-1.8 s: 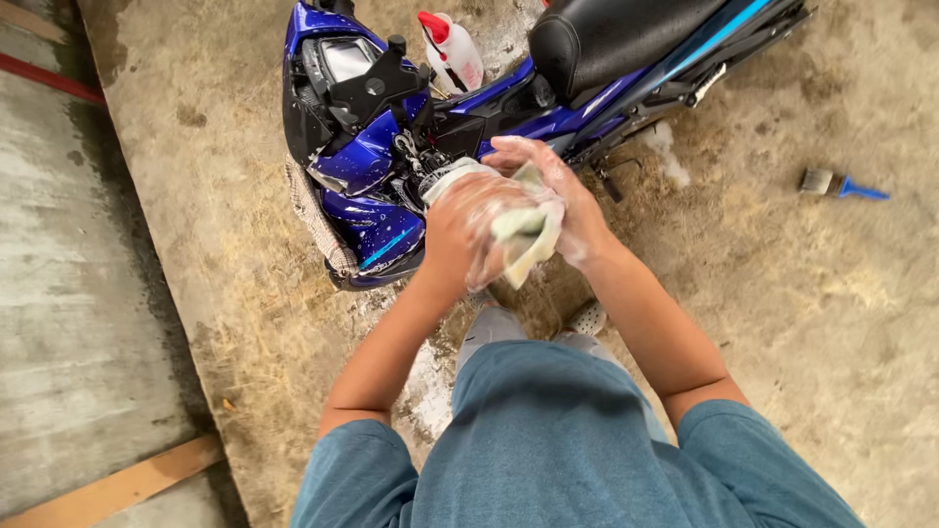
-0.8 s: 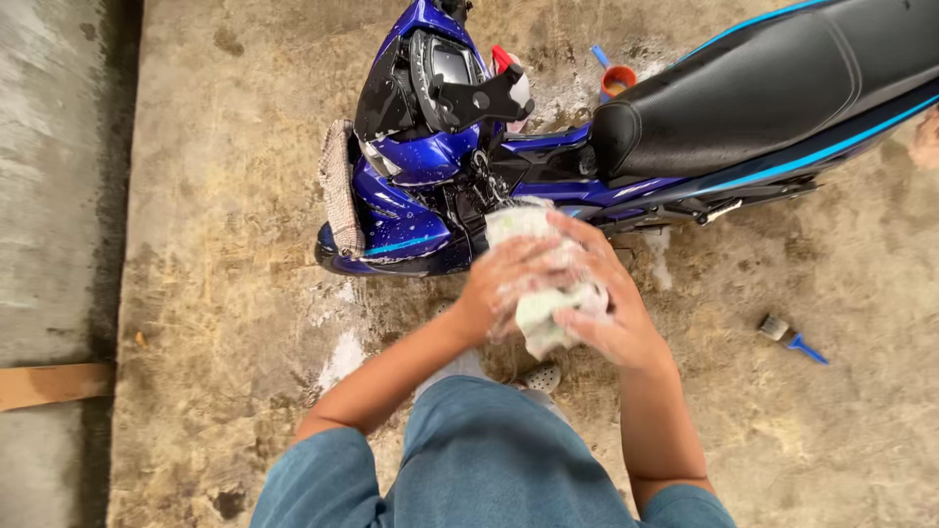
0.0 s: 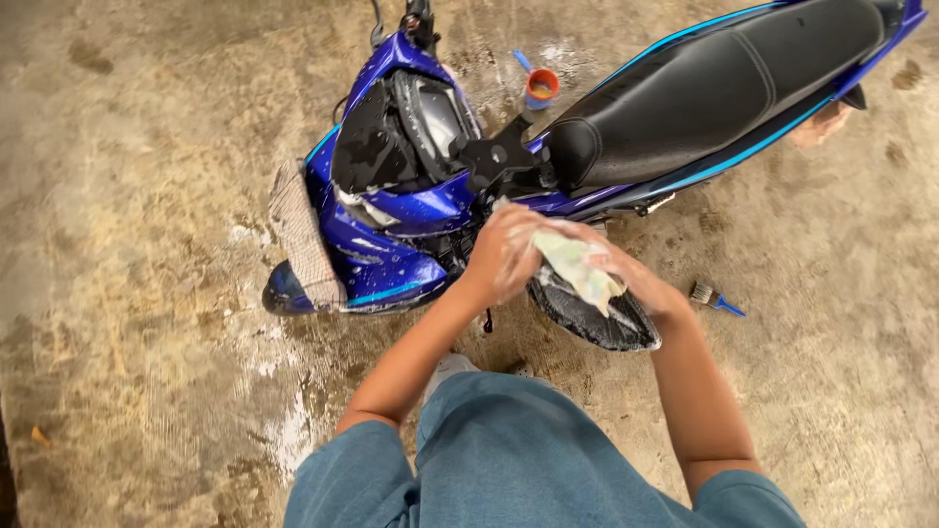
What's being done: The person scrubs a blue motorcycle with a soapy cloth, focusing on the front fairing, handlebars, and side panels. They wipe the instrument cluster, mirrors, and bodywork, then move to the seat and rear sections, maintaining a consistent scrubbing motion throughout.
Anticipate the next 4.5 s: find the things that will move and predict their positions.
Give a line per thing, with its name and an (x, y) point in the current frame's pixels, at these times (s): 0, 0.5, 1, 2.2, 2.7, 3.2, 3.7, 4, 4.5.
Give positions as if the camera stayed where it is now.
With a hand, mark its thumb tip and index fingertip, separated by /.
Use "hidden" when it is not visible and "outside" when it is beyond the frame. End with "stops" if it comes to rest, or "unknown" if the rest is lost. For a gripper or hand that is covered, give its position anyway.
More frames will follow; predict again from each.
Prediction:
pale soapy cloth: (572, 264) (610, 271) (580, 220) (504, 123) (501, 122) (519, 125) (532, 112) (548, 108) (483, 114)
left hand: (538, 245)/(554, 235) (581, 267)/(598, 241) (563, 213)/(556, 192) (501, 151)/(486, 132) (485, 159)/(468, 143) (489, 152)/(466, 147) (479, 165)/(472, 163) (468, 185)/(457, 189) (470, 184)/(456, 187)
right hand: (592, 266)/(553, 228) (617, 269)/(578, 219) (577, 209)/(524, 168) (512, 158)/(509, 130) (496, 139)/(497, 116) (514, 145)/(498, 132) (523, 127)/(518, 118) (555, 154)/(528, 133) (481, 138)/(478, 126)

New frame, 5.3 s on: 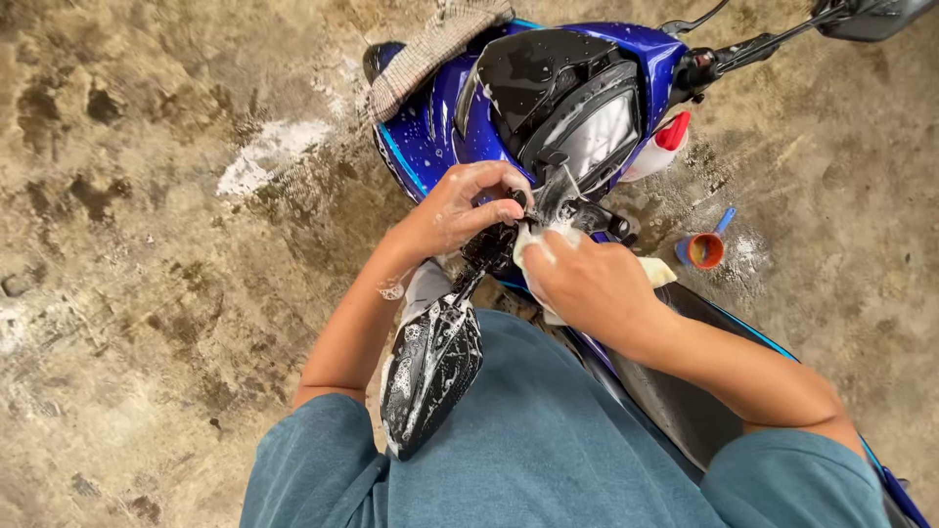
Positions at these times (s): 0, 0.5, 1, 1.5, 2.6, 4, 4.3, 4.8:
pale soapy cloth: (565, 252) (532, 198) (564, 235) (602, 270) (611, 200) (664, 251) (550, 205) (599, 246)
left hand: (519, 207)/(519, 192) (514, 247)/(513, 230) (521, 247)/(522, 217) (547, 235)/(540, 239) (591, 238)/(537, 227) (568, 271)/(559, 202) (559, 217)/(560, 197) (589, 239)/(576, 219)
right hand: (530, 267)/(546, 261) (491, 228)/(517, 207) (554, 248)/(575, 223) (596, 282)/(615, 265) (609, 218)/(596, 181) (643, 280)/(661, 250) (609, 264)/(616, 203) (589, 285)/(624, 204)

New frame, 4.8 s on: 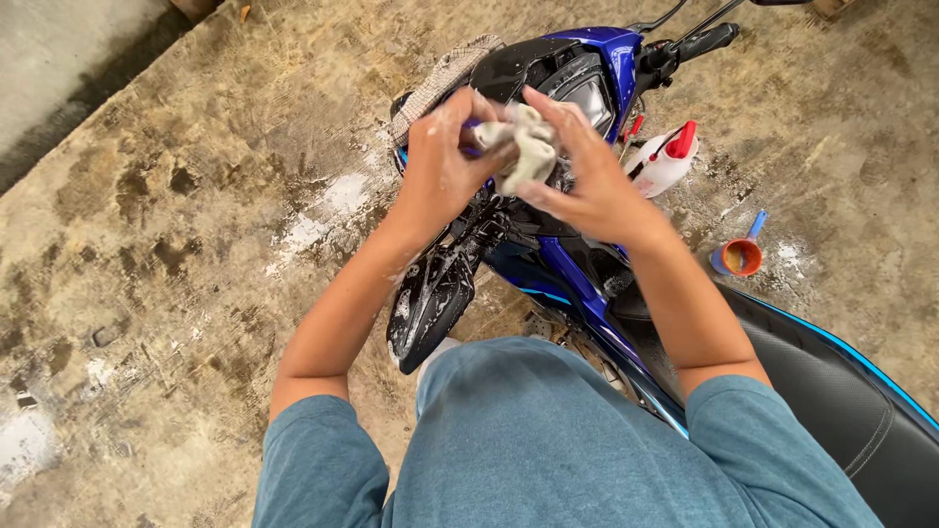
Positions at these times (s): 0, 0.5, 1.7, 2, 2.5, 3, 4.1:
pale soapy cloth: (521, 147) (526, 112) (534, 189) (515, 149) (457, 181) (449, 187) (504, 141)
left hand: (512, 143)/(497, 126) (501, 178)/(502, 156) (486, 161)/(499, 151) (491, 166)/(503, 155) (487, 184)/(497, 164) (473, 204)/(485, 174) (483, 193)/(483, 192)
right hand: (519, 187)/(530, 97) (508, 127)/(529, 104) (538, 214)/(543, 173) (523, 174)/(516, 149) (472, 196)/(460, 177) (477, 207)/(468, 181) (520, 163)/(514, 136)

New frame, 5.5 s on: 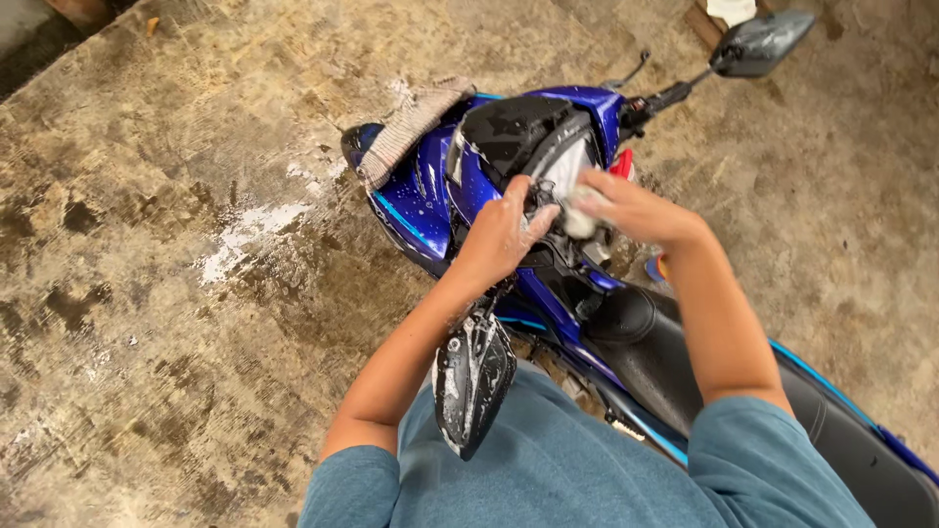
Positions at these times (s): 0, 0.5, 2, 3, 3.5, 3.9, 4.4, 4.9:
pale soapy cloth: (584, 213) (607, 249) (616, 255) (600, 208) (537, 219) (505, 206) (532, 234) (534, 219)
left hand: (553, 209)/(528, 189) (575, 230)/(563, 183) (617, 245)/(615, 229) (643, 344)/(644, 294) (511, 231)/(495, 216) (506, 229)/(476, 209) (515, 236)/(462, 184) (497, 223)/(460, 191)
right hand: (571, 197)/(564, 192) (615, 252)/(609, 233) (630, 254)/(614, 238) (615, 245)/(622, 212) (551, 259)/(541, 218) (529, 224)/(511, 201) (553, 260)/(538, 236) (551, 238)/(529, 217)

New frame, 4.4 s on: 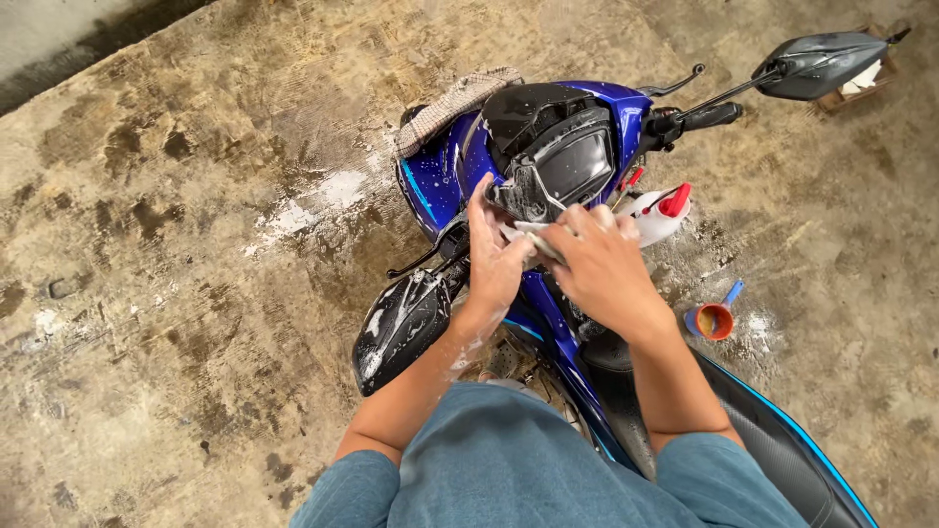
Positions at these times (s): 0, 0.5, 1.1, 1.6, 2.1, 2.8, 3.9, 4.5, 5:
pale soapy cloth: (537, 238) (544, 224) (534, 178) (541, 194) (551, 229) (515, 181) (535, 230) (522, 185) (519, 184)
left hand: (525, 239)/(490, 178) (514, 224)/(489, 187) (536, 225)/(490, 183) (518, 210)/(487, 183) (517, 217)/(480, 184) (510, 216)/(477, 185) stops
right hand: (551, 268)/(542, 241) (556, 247)/(539, 221) (542, 186)/(544, 167) (547, 206)/(552, 187) (563, 241)/(549, 217) (519, 183)/(522, 161) (552, 236)/(538, 219) (523, 187)/(527, 168) (521, 190)/(527, 170)

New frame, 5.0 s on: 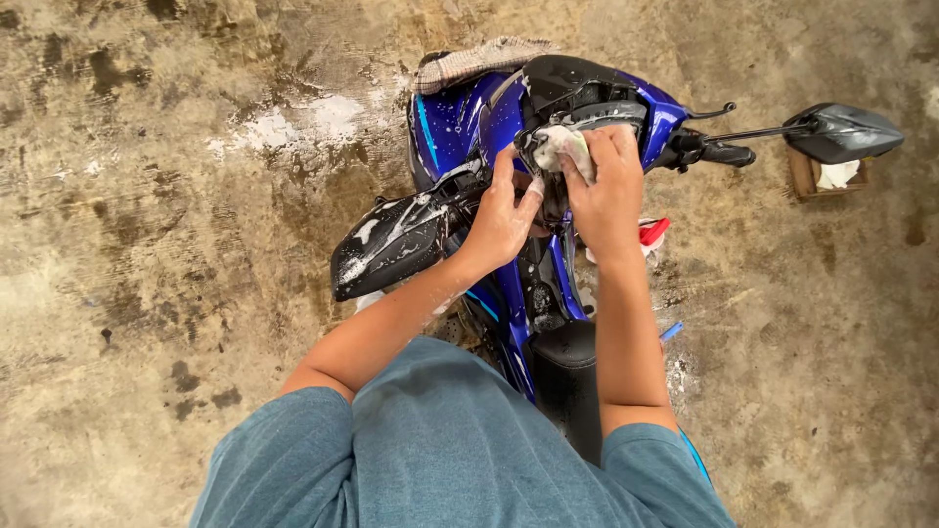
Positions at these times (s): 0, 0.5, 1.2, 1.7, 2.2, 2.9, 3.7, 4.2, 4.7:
pale soapy cloth: (565, 151) (560, 175) (646, 181) (637, 191) (573, 201) (561, 160) (572, 176) (573, 188) (580, 154)
left hand: (534, 188)/(512, 145) (535, 191)/(514, 143) (525, 244)/(556, 186) (525, 251)/(562, 187) (532, 248)/(532, 174) (538, 251)/(550, 182) (523, 258)/(555, 198) (521, 254)/(552, 201) (529, 237)/(537, 174)
right hand: (564, 158)/(577, 139) (560, 182)/(573, 162) (635, 181)/(650, 178) (627, 191)/(642, 184) (587, 210)/(583, 188) (561, 169)/(575, 151) (572, 190)/(585, 168) (571, 199)/(580, 176) (576, 158)/(593, 155)

